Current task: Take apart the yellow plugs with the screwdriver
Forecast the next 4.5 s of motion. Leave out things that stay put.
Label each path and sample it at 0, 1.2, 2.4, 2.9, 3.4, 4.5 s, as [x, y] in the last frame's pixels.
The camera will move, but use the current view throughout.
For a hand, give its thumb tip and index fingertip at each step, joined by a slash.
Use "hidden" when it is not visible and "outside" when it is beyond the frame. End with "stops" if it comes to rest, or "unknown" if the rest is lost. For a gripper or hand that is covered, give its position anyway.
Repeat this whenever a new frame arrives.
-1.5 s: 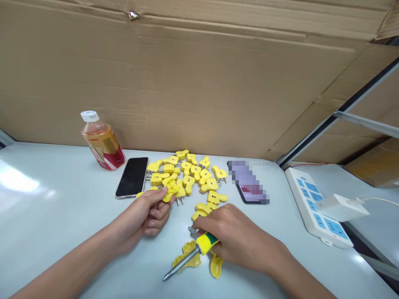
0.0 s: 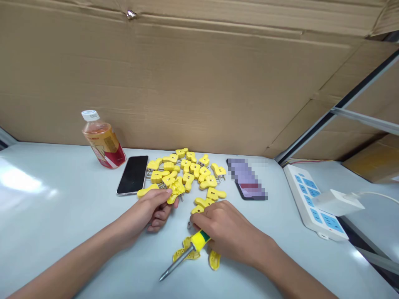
green and yellow screwdriver: [199, 242] [200, 236] [197, 236] [195, 238] hidden [227, 190]
yellow plug shell half: [176, 191] [174, 193] [176, 192] [176, 192] [176, 193] [181, 218]
left hand: [181, 190]/[173, 208] [181, 188]/[173, 207] [180, 188]/[173, 207] [182, 187]/[173, 207] [181, 188]/[175, 208] [173, 199]/[169, 209]

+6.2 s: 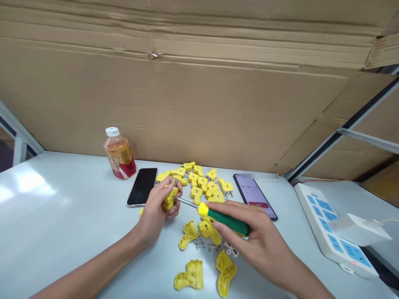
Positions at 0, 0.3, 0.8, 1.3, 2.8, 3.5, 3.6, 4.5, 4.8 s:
green and yellow screwdriver: [211, 214] [199, 213] [210, 213] [219, 205] [220, 201] [252, 204] [257, 202] [229, 225] [236, 219]
yellow plug body shell: [170, 198] [160, 196] [169, 194] [177, 199] [181, 202] [195, 203] [201, 203] [208, 218] [211, 212]
yellow plug cover half: hidden hidden hidden hidden hidden hidden hidden [214, 216] [215, 208]
white two-pin plug insert: hidden hidden hidden hidden hidden hidden hidden [205, 221] [200, 209]
left hand: [178, 182]/[178, 192] [169, 181]/[171, 190] [175, 186]/[179, 196] [185, 179]/[186, 190] [183, 181]/[189, 193] [194, 186]/[198, 193] [201, 194]/[202, 194] [213, 231]/[214, 208] [212, 219]/[210, 200]
right hand: [214, 220]/[200, 209] [199, 215]/[198, 225] [212, 195]/[213, 218] [220, 200]/[225, 208] [229, 193]/[229, 203] [253, 181]/[253, 184] [248, 183]/[248, 188] [217, 223]/[216, 227] [219, 217]/[217, 215]

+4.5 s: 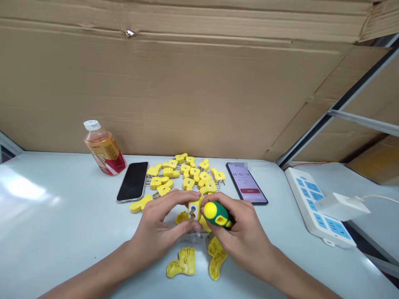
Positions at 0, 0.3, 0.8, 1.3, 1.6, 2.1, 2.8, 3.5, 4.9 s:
green and yellow screwdriver: [217, 215] [223, 209] [220, 218] [222, 213] [228, 207] [226, 214] [211, 237] [242, 193] [229, 197]
yellow plug body shell: [196, 210] [198, 204] [197, 206] [196, 209] [191, 207] [184, 190] [180, 187] [189, 196] [186, 207]
yellow plug cover half: [201, 208] [201, 200] [198, 202] [196, 204] [203, 199] [199, 201] [195, 240] [198, 243] [198, 243]
white two-pin plug insert: [193, 213] [187, 201] [186, 204] [185, 204] [186, 203] [176, 187] [173, 185] [181, 193] [183, 204]
left hand: [201, 222]/[201, 199] [199, 211]/[197, 192] [202, 211]/[201, 197] [199, 217]/[196, 198] [196, 213]/[194, 199] [184, 192]/[183, 182] [184, 191]/[181, 182] [192, 203]/[191, 185] [187, 209]/[191, 199]
right hand: [205, 214]/[203, 219] [207, 208]/[205, 207] [205, 213]/[199, 205] [206, 211]/[199, 209] [209, 203]/[204, 199] [213, 205]/[203, 199] [214, 240]/[203, 242] [226, 190]/[228, 192] [230, 190]/[229, 199]

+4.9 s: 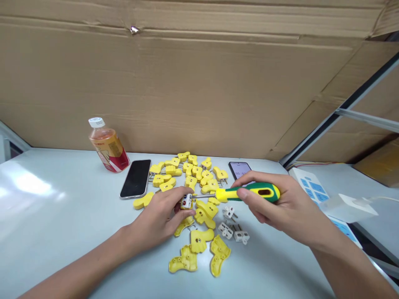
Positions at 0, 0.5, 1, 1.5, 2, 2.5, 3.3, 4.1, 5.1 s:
green and yellow screwdriver: [232, 194] [229, 198] [228, 195] [231, 191] [229, 190] [229, 190] [227, 188] stops
right hand: [234, 188]/[232, 197] [243, 202]/[228, 201] [234, 196]/[232, 194] [240, 190]/[236, 177] [239, 182]/[234, 181] [233, 180]/[235, 187] [235, 185]/[237, 183] [239, 185]/[237, 182] [232, 181]/[233, 181]

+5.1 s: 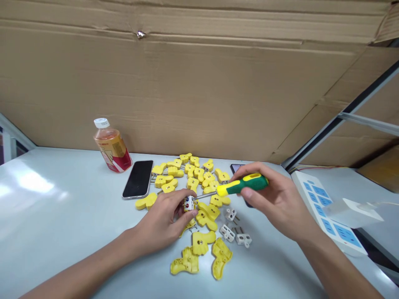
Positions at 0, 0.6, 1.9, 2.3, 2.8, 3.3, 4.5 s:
green and yellow screwdriver: [230, 189] [248, 183] [231, 210] [252, 193] [248, 194] stops
yellow plug body shell: [192, 206] [196, 207] [204, 210] [218, 195] [216, 195] [213, 204] [194, 199]
white two-pin plug insert: [189, 203] [190, 203] [198, 210] [188, 218] [179, 225] stops
left hand: [196, 209]/[197, 200] [195, 209]/[201, 203] [203, 211]/[185, 232] [192, 205]/[170, 222] [185, 219]/[165, 241] [199, 221]/[181, 214] [198, 197]/[191, 199]
right hand: [235, 183]/[236, 183] [256, 170]/[252, 163] [202, 207]/[213, 227] [220, 186]/[227, 203] [218, 189]/[226, 202] [218, 192]/[230, 214] [239, 188]/[236, 193]

